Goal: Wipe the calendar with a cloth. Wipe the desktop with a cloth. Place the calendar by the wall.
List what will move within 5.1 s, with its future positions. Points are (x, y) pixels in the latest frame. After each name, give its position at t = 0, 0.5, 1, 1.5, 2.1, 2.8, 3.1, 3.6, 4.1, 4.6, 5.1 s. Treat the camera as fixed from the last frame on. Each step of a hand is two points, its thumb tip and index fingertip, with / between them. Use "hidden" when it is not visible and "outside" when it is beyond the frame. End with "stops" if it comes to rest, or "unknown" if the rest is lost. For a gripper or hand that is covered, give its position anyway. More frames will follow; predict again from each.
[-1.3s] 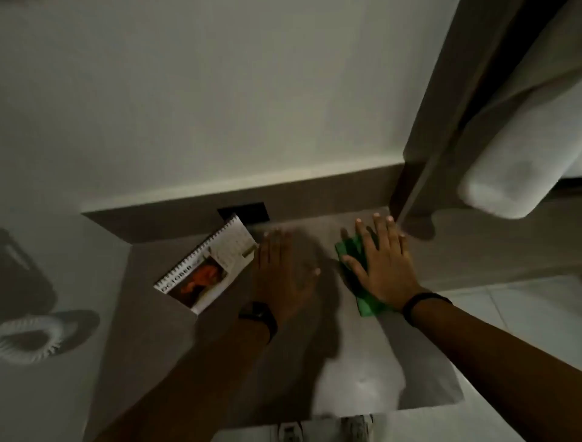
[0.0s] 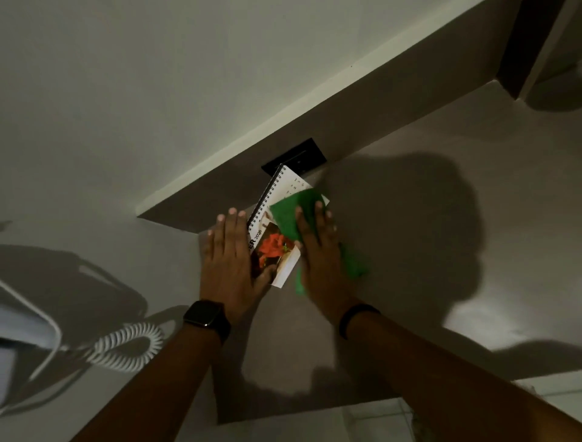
green cloth: (314, 235) (298, 229) (304, 229) (309, 226) (310, 229) (295, 251) (397, 209) (481, 166) (488, 171) stops
spiral-bound desk calendar: (277, 228) (277, 228) (277, 228) (277, 228) (277, 228) (277, 228) (277, 228) (277, 228) (277, 228) (270, 229) (250, 213)
left hand: (277, 262)/(239, 215) (269, 262)/(241, 217) (266, 264)/(241, 215) (268, 264)/(241, 215) (268, 265)/(238, 215) (267, 266)/(239, 215) (319, 233)/(274, 194) (433, 209)/(399, 181) (384, 223)/(328, 217) (265, 269)/(250, 269) (220, 239)/(218, 230)
right hand: (296, 242)/(303, 207) (281, 245)/(283, 203) (300, 250)/(289, 208) (286, 245)/(291, 197) (294, 244)/(300, 200) (288, 270)/(278, 225) (387, 216)/(390, 172) (444, 182)/(449, 146) (390, 190)/(394, 159) (315, 216)/(296, 192) (303, 230)/(296, 193)

